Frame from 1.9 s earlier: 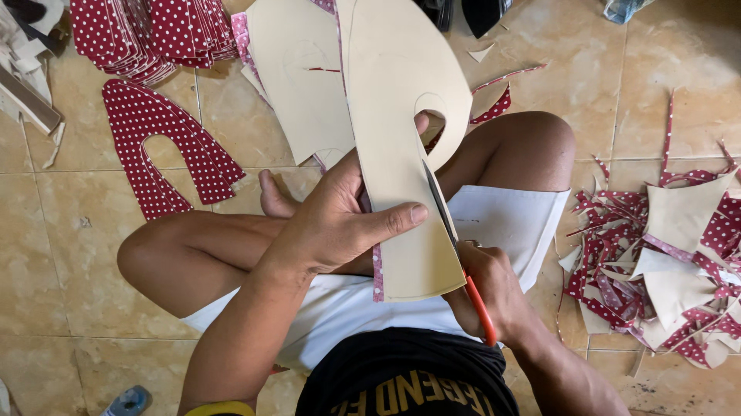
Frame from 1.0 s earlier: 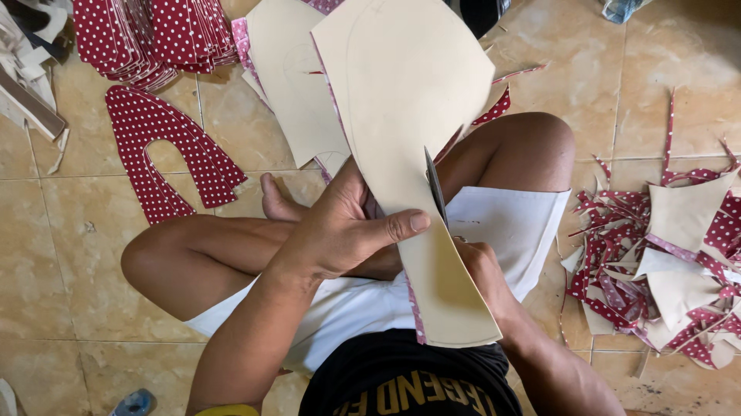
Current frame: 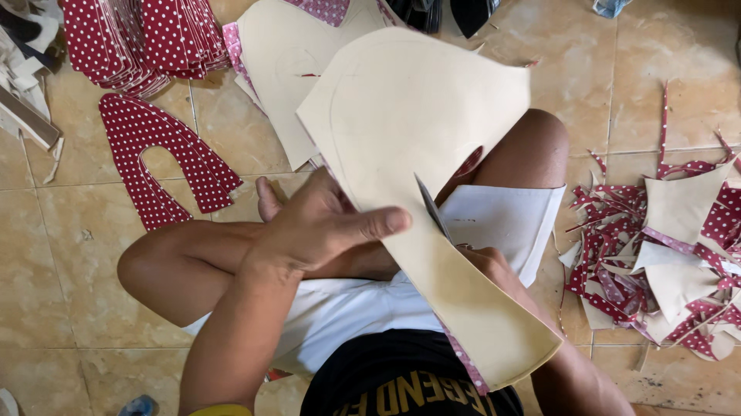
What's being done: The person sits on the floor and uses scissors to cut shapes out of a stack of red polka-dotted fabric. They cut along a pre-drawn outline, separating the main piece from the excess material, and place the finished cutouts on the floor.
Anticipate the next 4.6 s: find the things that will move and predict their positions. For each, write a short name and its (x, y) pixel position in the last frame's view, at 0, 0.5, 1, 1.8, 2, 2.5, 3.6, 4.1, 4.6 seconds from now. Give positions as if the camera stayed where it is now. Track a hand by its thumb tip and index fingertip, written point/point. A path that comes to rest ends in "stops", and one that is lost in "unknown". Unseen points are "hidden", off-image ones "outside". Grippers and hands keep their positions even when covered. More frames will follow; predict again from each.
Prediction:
red-handled scissors: (440, 222) (458, 218) (464, 215) (486, 283) (489, 284) (477, 285) (464, 289) (472, 292) (430, 222)
U-shaped polka-dot fabric piece with cream backing: (399, 162) (408, 164) (415, 166) (400, 187) (405, 185) (396, 193) (383, 233) (395, 238) (394, 242)
left hand: (404, 202)/(409, 183) (412, 208)/(419, 189) (419, 220)/(424, 200) (371, 205)/(378, 149) (375, 211)/(381, 156) (367, 257)/(382, 177) (388, 226)/(396, 180) (389, 234)/(392, 163) (392, 239)/(367, 167)
right hand: (446, 300)/(457, 287) (440, 289)/(446, 279) (443, 275)/(445, 281) (469, 295)/(458, 288) (465, 288)/(463, 290) (454, 291)/(456, 294) (438, 307)/(426, 277) (443, 286)/(427, 252) (412, 294)/(403, 266)

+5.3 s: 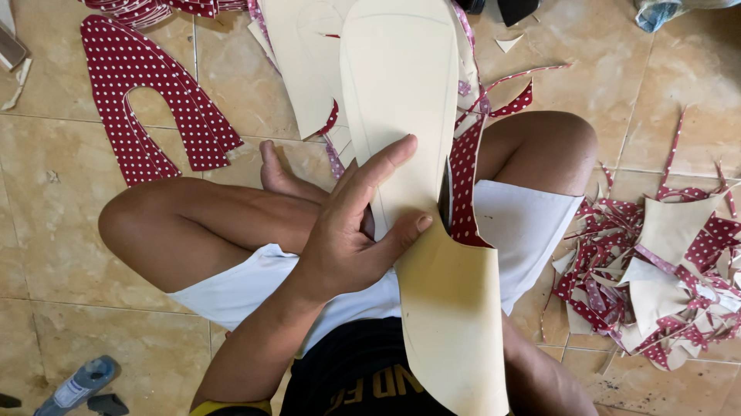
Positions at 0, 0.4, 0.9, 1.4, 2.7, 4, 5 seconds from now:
red-handled scissors: (447, 210) (429, 229) (442, 197) (431, 180) (457, 278) (440, 184) (427, 180)
U-shaped polka-dot fabric piece with cream backing: (428, 237) (404, 249) (413, 263) (383, 290) (332, 296) (218, 57) (171, 54)
left hand: (427, 223)/(403, 150) (410, 201)/(392, 143) (415, 222)/(392, 160) (374, 208)/(346, 147) (320, 313)/(353, 257) (317, 147)/(299, 89) (305, 178)/(234, 82)
right hand: (412, 280)/(406, 256) (407, 290)/(402, 268) (395, 265)/(394, 247) (380, 260)/(383, 243) (439, 292)/(428, 278) (401, 207)/(402, 195) (403, 220)/(404, 223)

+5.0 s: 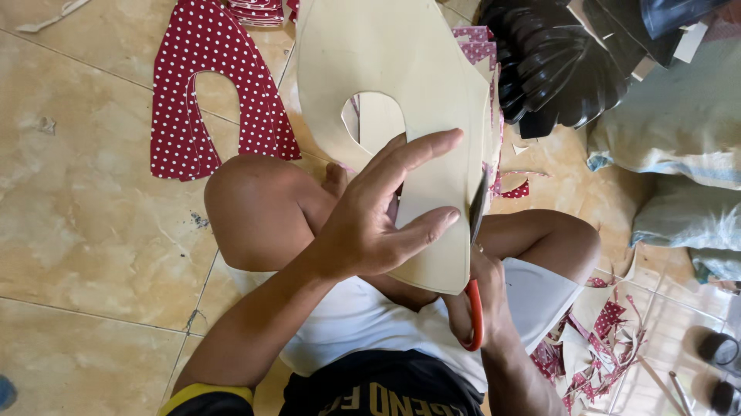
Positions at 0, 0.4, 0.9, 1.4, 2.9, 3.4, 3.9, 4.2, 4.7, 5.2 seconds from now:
red-handled scissors: (475, 248) (471, 251) (468, 255) (473, 264) (464, 301) (456, 306) (450, 306) (452, 315) (442, 292) (445, 299)
U-shaped polka-dot fabric piece with cream backing: (405, 98) (419, 112) (433, 129) (429, 146) (440, 253) (432, 272) (417, 262) (411, 269) (446, 217) (450, 230)
left hand: (450, 218)/(451, 139) (460, 224)/(458, 156) (460, 210)/(452, 144) (444, 211)/(450, 173) (438, 268)/(457, 228) (435, 298)/(462, 272) (424, 306)/(443, 282) (434, 242)/(431, 213) (459, 272)/(458, 214) (459, 256)/(461, 202)
right hand: (445, 273)/(442, 276) (443, 274)/(446, 256) (441, 265)/(439, 254) (460, 272)/(443, 270) (456, 317)/(462, 314) (452, 324)/(455, 315) (446, 320)/(450, 320) (415, 324)/(413, 306) (434, 296)/(422, 262) (436, 298)/(422, 287)

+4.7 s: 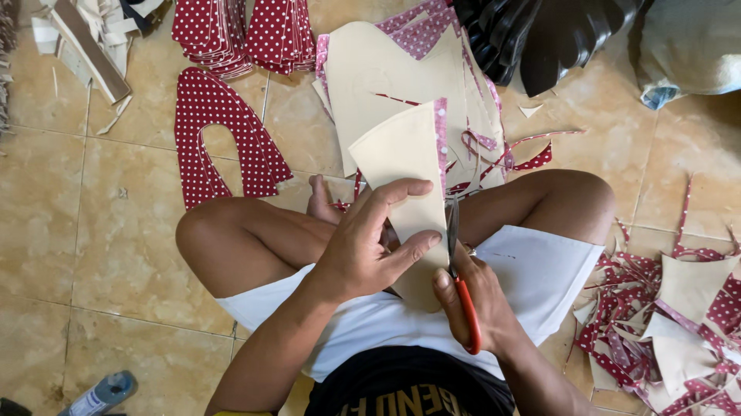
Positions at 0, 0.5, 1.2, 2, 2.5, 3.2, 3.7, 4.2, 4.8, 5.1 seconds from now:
red-handled scissors: (454, 268) (459, 274) (476, 252) (496, 237) (494, 228) (492, 215) (476, 168) (497, 179) (500, 215) (460, 209)
U-shaped polka-dot fabric piece with cream backing: (408, 191) (416, 202) (436, 208) (441, 239) (404, 199) (400, 206) (410, 230) (79, 172) (206, 142) (210, 138)
left hand: (435, 241)/(421, 184) (437, 225)/(421, 172) (455, 235)/(445, 182) (456, 256)/(453, 206) (434, 239)/(436, 217) (363, 192)/(356, 174) (325, 277)/(289, 220) outside (183, 150)/(133, 131) (187, 155)/(147, 130)
right hand: (436, 273)/(433, 243) (441, 275)/(438, 267) (458, 249)/(456, 221) (469, 248)/(460, 255) unknown

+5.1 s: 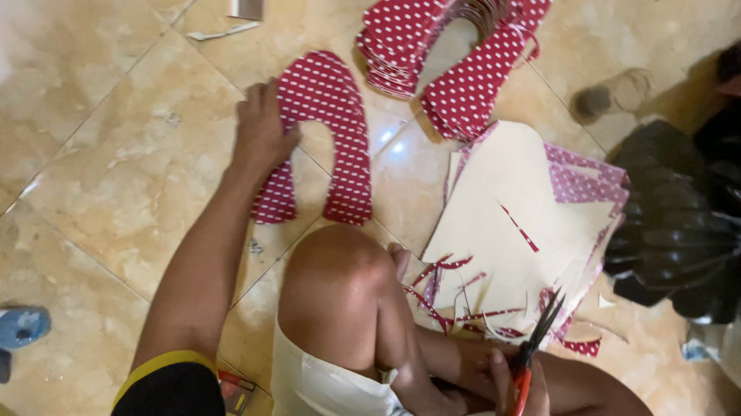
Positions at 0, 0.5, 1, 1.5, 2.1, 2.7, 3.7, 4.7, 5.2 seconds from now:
red-handled scissors: (528, 352) (535, 372) (550, 411) outside outside outside outside outside outside
U-shaped polka-dot fabric piece with cream backing: (322, 116) (341, 132) stops
large cream-backed fabric sheet with drawn outlines: (515, 225) (489, 226) (476, 190) (520, 197) (513, 369) (486, 369) (475, 400) (463, 410) (476, 406)
left hand: (293, 125)/(270, 75) (476, 224)/(468, 175) (509, 246)/(503, 219) outside outside outside outside outside outside
right hand: (499, 352)/(502, 346) (519, 375)/(508, 362) outside/(517, 400) outside outside outside outside outside outside

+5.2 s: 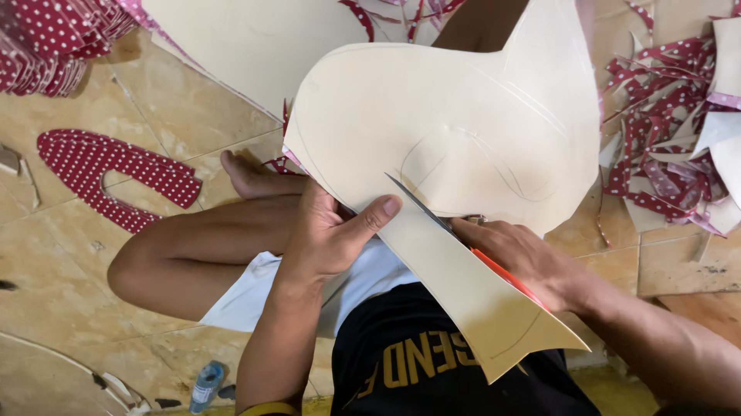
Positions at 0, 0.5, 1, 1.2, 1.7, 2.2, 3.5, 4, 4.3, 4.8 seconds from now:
red-handled scissors: (465, 243) (432, 201) (453, 216) (459, 237) (516, 261) (510, 230) (487, 214) stops
large cream-backed fabric sheet with drawn outlines: (457, 144) (435, 139) (464, 145) (463, 138) (507, 132) (503, 103) (472, 111) (470, 126) (468, 129) (463, 132)
left hand: (399, 201)/(390, 165) (396, 210)/(395, 186) (403, 209)/(403, 184) (403, 220)/(403, 196) (446, 181)/(449, 96) (426, 171)/(428, 96) (455, 191)/(445, 156) (467, 203)/(462, 182) (457, 189)/(454, 171) (458, 203)/(456, 184)
right hand: (455, 266)/(453, 244) (476, 281)/(480, 267) (470, 276)/(471, 276) (456, 274)/(455, 282) (495, 293)/(489, 288) (510, 267)/(504, 262) (487, 260)/(476, 259) (495, 269)/(477, 264) (497, 268)/(474, 263) (501, 259)/(465, 258)

